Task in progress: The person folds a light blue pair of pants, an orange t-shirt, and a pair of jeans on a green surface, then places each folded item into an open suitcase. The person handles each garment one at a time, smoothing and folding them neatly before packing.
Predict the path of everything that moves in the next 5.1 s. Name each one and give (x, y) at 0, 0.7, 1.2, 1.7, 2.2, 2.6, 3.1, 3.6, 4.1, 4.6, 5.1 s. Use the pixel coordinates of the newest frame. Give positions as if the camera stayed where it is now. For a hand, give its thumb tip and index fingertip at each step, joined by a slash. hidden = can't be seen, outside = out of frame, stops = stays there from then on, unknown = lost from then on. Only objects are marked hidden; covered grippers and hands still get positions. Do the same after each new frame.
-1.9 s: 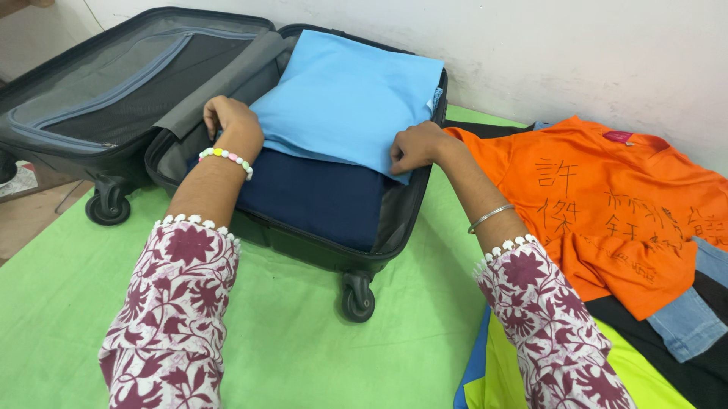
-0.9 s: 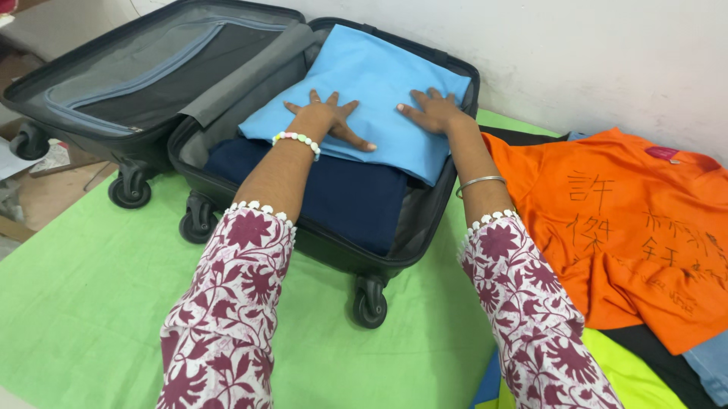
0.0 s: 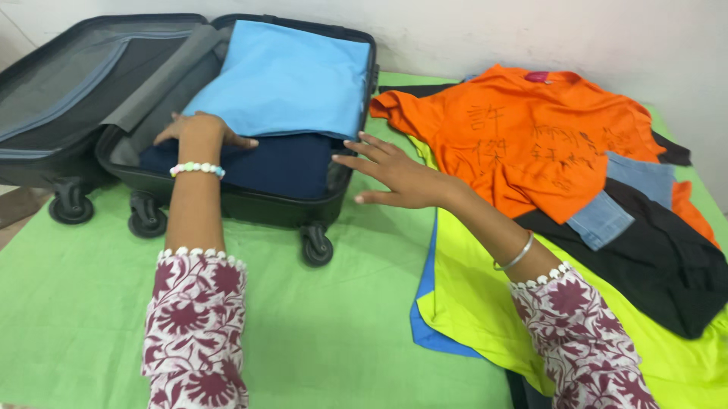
orange t-shirt with writing: (532, 136) (521, 147) (521, 148) (538, 155) (561, 164) (561, 164) (561, 164) (561, 164) (561, 164) (566, 151) (541, 160)
blue jeans with floral embroidery: (609, 210) (621, 208) (607, 213) (571, 278) (585, 275) (551, 262) (579, 288) (529, 274) (533, 269) (537, 253) (526, 262)
black t-shirt: (648, 256) (648, 256) (648, 256) (648, 256) (654, 313) (673, 318) (678, 323) (666, 303) stops
left hand: (254, 148)/(199, 114) (524, 249)/(528, 190) (541, 211)/(543, 169) (516, 176)/(488, 177) (566, 370)/(607, 343) (553, 337)/(587, 313) (617, 399)/(613, 389) (554, 384)/(567, 355) (567, 375)/(563, 369) (530, 250)/(526, 203) (496, 372)/(516, 333)
right hand: (358, 197)/(338, 156) (577, 223)/(592, 180) (593, 204)/(604, 187) (723, 400)/(647, 308) (692, 354)/(640, 290) (712, 341)/(683, 303) outside (651, 244)/(648, 216) (697, 264)/(689, 212) (712, 288)/(711, 244) (586, 271)/(590, 237)

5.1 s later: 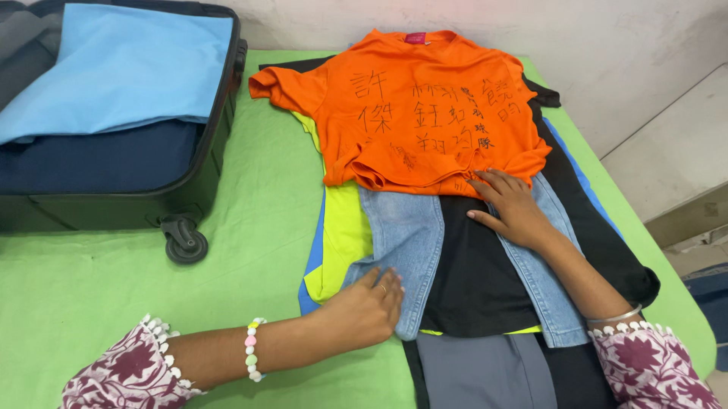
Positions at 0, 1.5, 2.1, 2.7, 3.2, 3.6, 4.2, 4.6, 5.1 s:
orange t-shirt with writing: (419, 111) (445, 98) (426, 235) (401, 168) (400, 165) (402, 161) (400, 164) (404, 161) (399, 154)
blue jeans with floral embroidery: (407, 218) (399, 246) stops
left hand: (385, 332)/(400, 291) (365, 71)/(359, 53) (276, 368)/(327, 317) (318, 54)/outside (317, 124)/(299, 105) (293, 112)/(266, 103) (275, 95)/(270, 95) (260, 89)/(256, 80) (260, 77)/(263, 80)
right hand: (470, 217)/(473, 183) (572, 137)/(593, 101) (666, 236)/(652, 215) (507, 81)/(509, 63) (519, 131)/(532, 117) (509, 142)/(511, 118) (519, 106)/(514, 105) (516, 102)/(522, 82) (475, 103)/(503, 81)

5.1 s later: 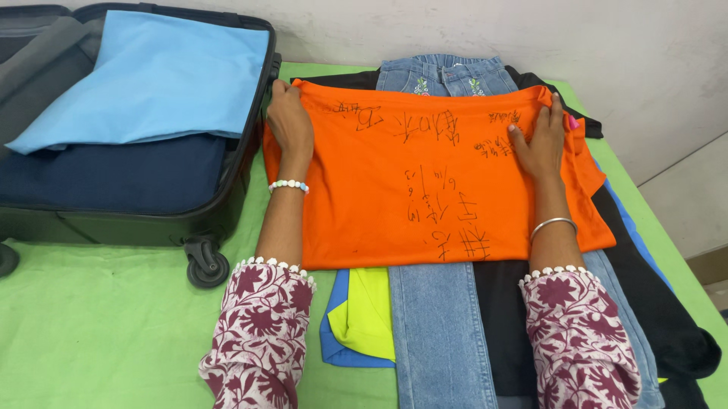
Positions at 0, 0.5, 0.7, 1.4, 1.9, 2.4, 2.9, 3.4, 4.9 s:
orange t-shirt with writing: (430, 180) (431, 181) (436, 186) (430, 185) (434, 190) (439, 186) (454, 162) (482, 217) (420, 199)
left hand: (292, 97)/(294, 100) (337, 116)/(308, 86) (397, 140)/(383, 108) (358, 136)/(337, 117) (371, 126)/(335, 84) (333, 268)/(344, 246) (285, 203)/(291, 195) (13, 41)/(20, 86) (332, 103)/(326, 92)
right hand: (511, 128)/(543, 106) (504, 114)/(537, 92) (448, 144)/(461, 113) (496, 148)/(513, 126) (528, 120)/(549, 94) (541, 270)/(528, 235) (647, 208)/(640, 199) unknown

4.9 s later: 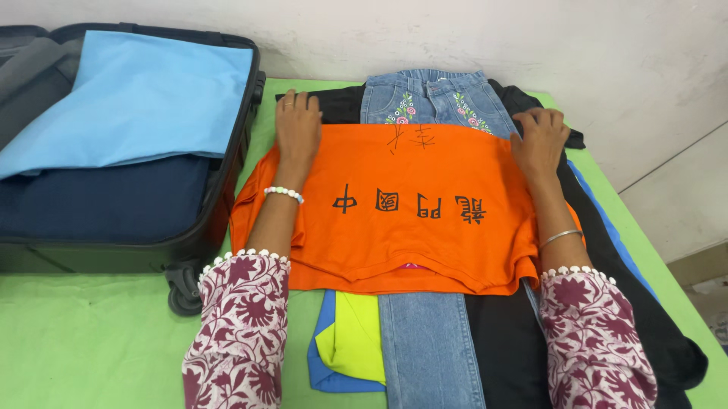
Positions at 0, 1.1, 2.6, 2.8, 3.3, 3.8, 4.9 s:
orange t-shirt with writing: (407, 204) (406, 203) (396, 201) stops
left hand: (320, 114)/(314, 104) (417, 214)/(408, 189) (555, 311)/(564, 291) (546, 301)/(550, 281) (531, 274)/(517, 237) (500, 212)/(508, 210) (532, 261)/(537, 247)
right hand: (511, 136)/(514, 119) (556, 217)/(563, 216) (573, 167)/(562, 134) (550, 172)/(540, 144) (562, 222)/(551, 204) (570, 198)/(559, 182) (531, 177)/(529, 167)

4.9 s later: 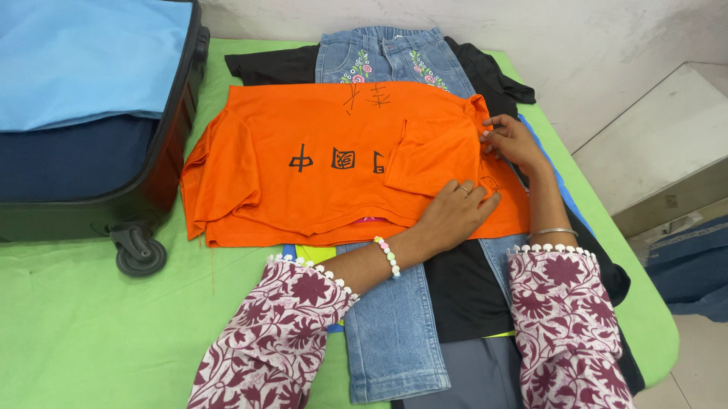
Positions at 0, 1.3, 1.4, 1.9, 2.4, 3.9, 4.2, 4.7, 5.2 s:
orange t-shirt with writing: (353, 164) (350, 164) (353, 165) (361, 163) (363, 164) (369, 170) (367, 173) (372, 171) (374, 173)
left hand: (484, 212)/(488, 199) (491, 232)/(495, 222) (495, 241)/(505, 225) (494, 266)/(500, 239) (327, 255)/(324, 206) (320, 248)/(311, 220) (313, 242)/(300, 230) (274, 220)/(276, 200) (270, 217)/(257, 195)
right hand: (486, 135)/(485, 126) (472, 133)/(481, 111) (477, 140)/(485, 109) (429, 154)/(439, 120) (425, 154)/(433, 117) (291, 144)/(295, 115) (317, 152)/(311, 120) (403, 200)/(387, 164) (508, 194)/(507, 179)

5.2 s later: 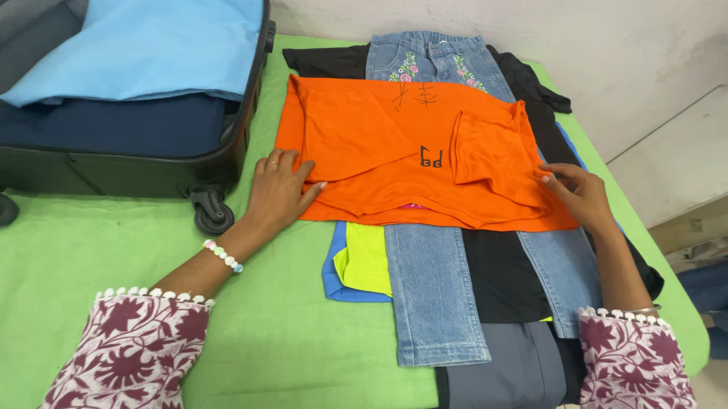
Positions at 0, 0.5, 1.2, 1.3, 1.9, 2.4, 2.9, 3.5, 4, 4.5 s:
left hand: (321, 186)/(311, 165) (313, 189)/(309, 172) (304, 190)/(304, 178) (304, 192)/(303, 176) (310, 194)/(304, 167) (308, 195)/(303, 167) (306, 193)/(302, 167) (310, 193)/(303, 163) (307, 184)/(282, 148) (297, 194)/(279, 162)
right hand: (541, 182)/(540, 168) (474, 190)/(467, 178) (446, 184)/(449, 178) (447, 182)/(450, 177) (440, 180)/(445, 177) (448, 149)/(452, 144) (465, 113)/(471, 109) (470, 110)/(478, 104) (534, 185)/(555, 161) (544, 197)/(561, 200)

